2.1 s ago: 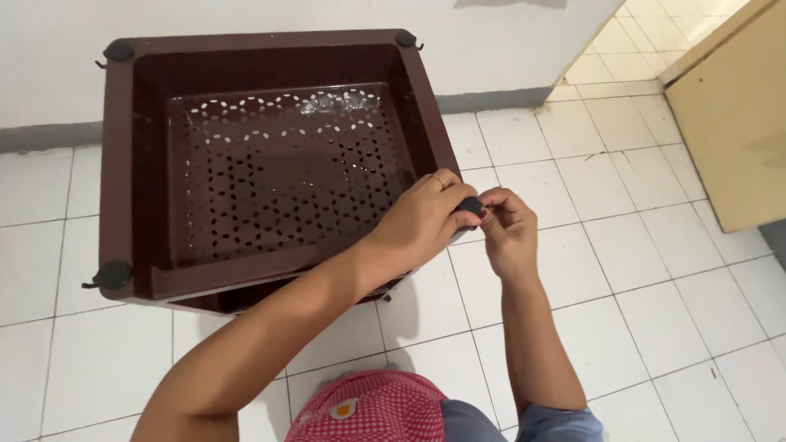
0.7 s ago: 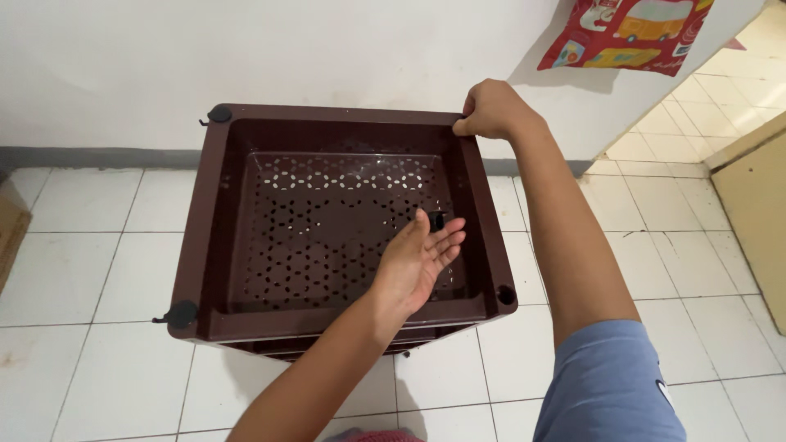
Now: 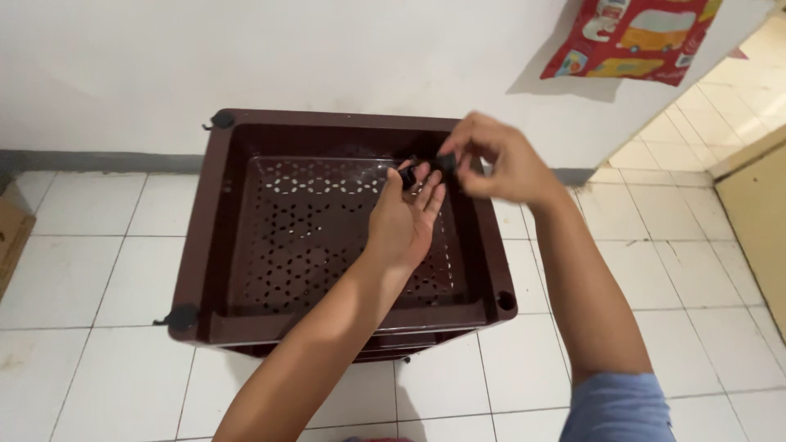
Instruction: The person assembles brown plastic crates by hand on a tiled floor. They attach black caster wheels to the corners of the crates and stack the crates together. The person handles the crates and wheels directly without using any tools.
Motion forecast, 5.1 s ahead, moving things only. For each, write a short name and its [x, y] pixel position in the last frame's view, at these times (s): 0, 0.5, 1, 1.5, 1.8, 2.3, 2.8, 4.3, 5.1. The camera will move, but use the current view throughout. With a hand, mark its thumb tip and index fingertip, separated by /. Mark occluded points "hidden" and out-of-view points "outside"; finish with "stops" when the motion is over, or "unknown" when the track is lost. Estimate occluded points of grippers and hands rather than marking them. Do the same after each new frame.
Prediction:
black hooked corner cap: [222, 119] [222, 119] [270, 93] [270, 95] [269, 99] [251, 82] [198, 252] hidden hidden
black hooked corner cap: [182, 318] [182, 318] [182, 318] [182, 318] [182, 318] [182, 318] hidden [192, 301] [188, 312]
bunch of black hooked caps: hidden [367, 202] [307, 191] [274, 149] [255, 126] [227, 90] [222, 268] [195, 298] [199, 303]
left hand: [389, 172]/[411, 163] [350, 184]/[365, 177] [277, 166]/[293, 159] [251, 81]/[253, 93] [269, 95]/[272, 107] [242, 72]/[249, 80] [185, 249]/[213, 238] [210, 279]/[224, 276] [215, 282]/[217, 279]
right hand: [466, 173]/[449, 152] [374, 170]/[364, 156] [267, 103]/[275, 82] [285, 101]/[288, 91] [277, 104]/[281, 88] [260, 87]/[262, 78] [232, 256]/[212, 236] [237, 291]/[219, 274] [235, 301]/[224, 280]

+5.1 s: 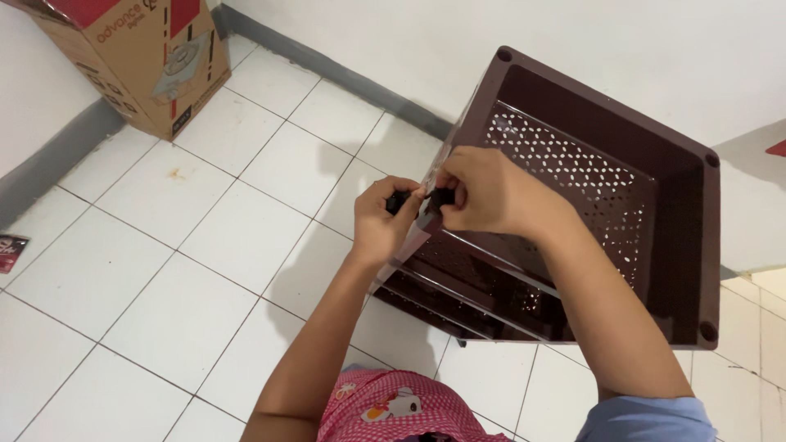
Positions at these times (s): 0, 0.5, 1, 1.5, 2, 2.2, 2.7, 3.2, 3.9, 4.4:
black hooked corner cap: [441, 196] [439, 201] [472, 182] [402, 226] hidden hidden hidden hidden hidden hidden
bunch of black hooked caps: [398, 201] [393, 205] [402, 195] [386, 230] [417, 243] [435, 252] [454, 259] [464, 270] [335, 280] [302, 264]
left hand: [421, 190]/[420, 189] [418, 192]/[420, 195] [373, 175]/[409, 171] [361, 219]/[384, 199] [377, 235]/[401, 205] [391, 233]/[422, 209] [402, 236]/[426, 207] [410, 246]/[437, 216] [276, 298]/[296, 234] [229, 268]/[251, 232]
right hand: [449, 210]/[446, 189] [440, 214]/[443, 192] [476, 186]/[458, 175] [413, 238]/[395, 216] [480, 235]/[457, 199] [476, 240]/[459, 209] [505, 244]/[489, 212] [524, 257]/[497, 220] [338, 275]/[325, 255] [324, 240]/[306, 234]

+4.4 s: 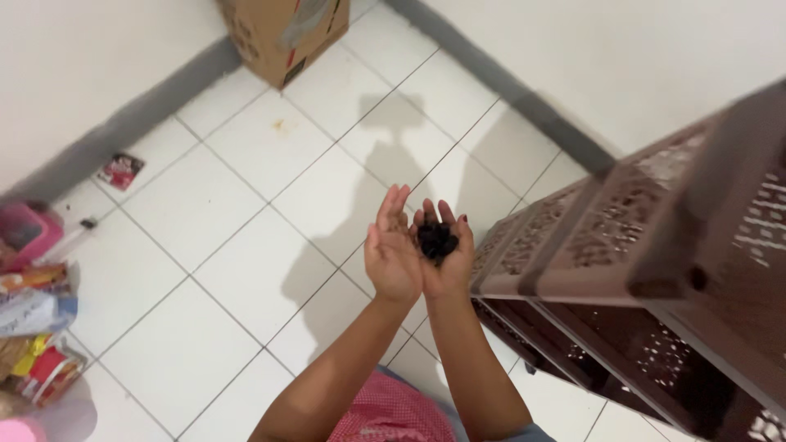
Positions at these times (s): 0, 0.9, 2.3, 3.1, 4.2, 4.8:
bunch of black hooked caps: [436, 239] [381, 299] [402, 278] stops
pink-brown lattice side panel: [626, 221] hidden [625, 200] [649, 215] hidden hidden
brown stacked crate rack: [577, 301] [577, 301] [577, 301] [577, 301] [691, 368] [717, 398]
left hand: [370, 225]/[396, 192] [356, 290]/[365, 282] [621, 293]/[654, 243] [619, 298]/[656, 240] outside outside
right hand: [462, 219]/[443, 207] [370, 289]/[371, 289] [633, 322]/[692, 267] [669, 326]/[719, 274] outside outside

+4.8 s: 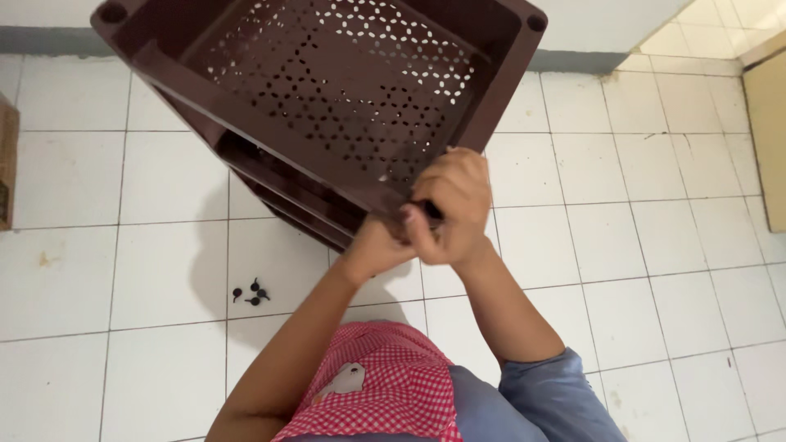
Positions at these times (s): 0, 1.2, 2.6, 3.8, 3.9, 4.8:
dark brown perforated crate tray: [338, 80] [253, 46] [276, 39] [293, 32] [297, 33] [159, 20]
pink-brown lattice side panel: hidden [273, 207] [280, 239] stops
brown stacked crate rack: [301, 196] [283, 232] [261, 287] stops
left hand: [429, 239]/[417, 234] [433, 131]/[391, 107] [107, 55]/[123, 47] [150, 96]/[80, 10] [136, 87]/[67, 9] [5, 159]/outside
right hand: [407, 210]/[420, 199] [411, 135]/[399, 119] outside outside outside [401, 9]/[352, 8]

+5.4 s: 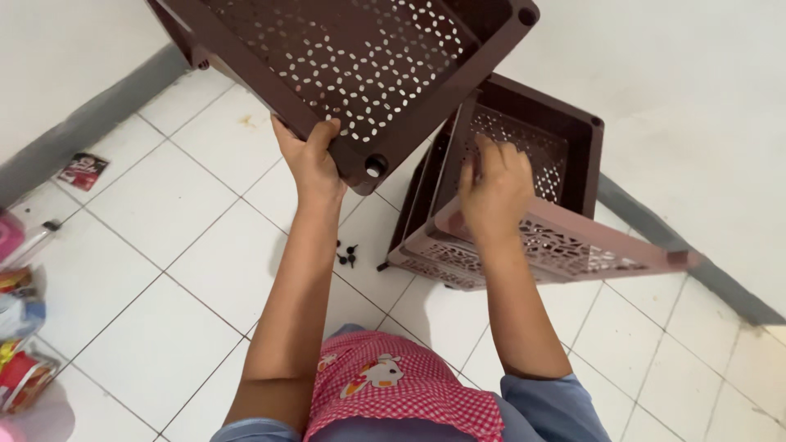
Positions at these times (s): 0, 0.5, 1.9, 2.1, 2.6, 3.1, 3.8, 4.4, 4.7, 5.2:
dark brown perforated crate tray: [350, 55] [445, 108] [400, 145] [399, 134] [438, 120] [336, 73] [400, 147] [337, 188] [340, 194] [341, 187]
pink-brown lattice side panel: [178, 34] [312, 72] [264, 206] [271, 197] [311, 150] [272, 150] [340, 236] [269, 248] [273, 272] [284, 276]
pink-brown lattice side panel: [559, 248] [672, 254] [650, 292] stops
brown stacked crate rack: [504, 184] [549, 215] [560, 211] stops
left hand: [331, 124]/[296, 90] [429, 155]/[387, 120] [279, 197]/[233, 172] [271, 202]/[256, 171] [327, 206]/[311, 163] [311, 217]/[295, 150] [318, 249]/[303, 218] [283, 278]/[250, 270] [287, 293]/[254, 293] [296, 299]/[264, 296]
right hand: [472, 159]/[478, 135] [612, 231]/[614, 215] [547, 189]/[535, 182] [541, 181]/[537, 171] [396, 185]/[418, 158] [374, 150]/[403, 137] [420, 172]/[430, 156] [349, 222]/[340, 205] [341, 230]/[329, 221] [346, 239]/[336, 230]

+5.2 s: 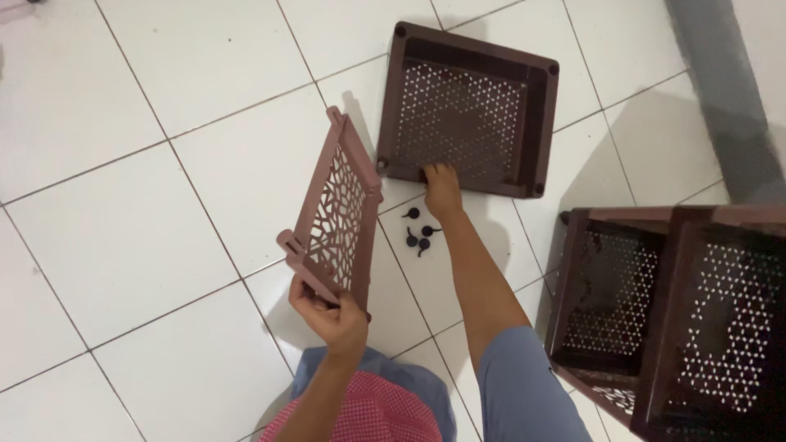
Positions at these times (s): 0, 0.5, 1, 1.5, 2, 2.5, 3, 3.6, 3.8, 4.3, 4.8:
pink-brown lattice side panel: [336, 215] [382, 192] [417, 193] [335, 191] [332, 196] stops
brown stacked crate rack: [675, 319] [675, 319] [675, 319] [675, 319] [675, 319] [675, 319] [675, 319] [675, 319] [675, 319] [683, 260] [681, 258]
left hand: [340, 290]/[303, 270] [374, 280]/[337, 256] [352, 241]/[332, 220] [334, 260]/[327, 248] [358, 253]/[366, 243] [436, 256]/[436, 233] outside outside outside outside outside
right hand: [430, 186]/[425, 166] [438, 183]/[419, 180] [467, 215]/[465, 204] [371, 243]/[388, 216] [372, 256]/[387, 235] [446, 253]/[460, 229] outside outside outside outside outside

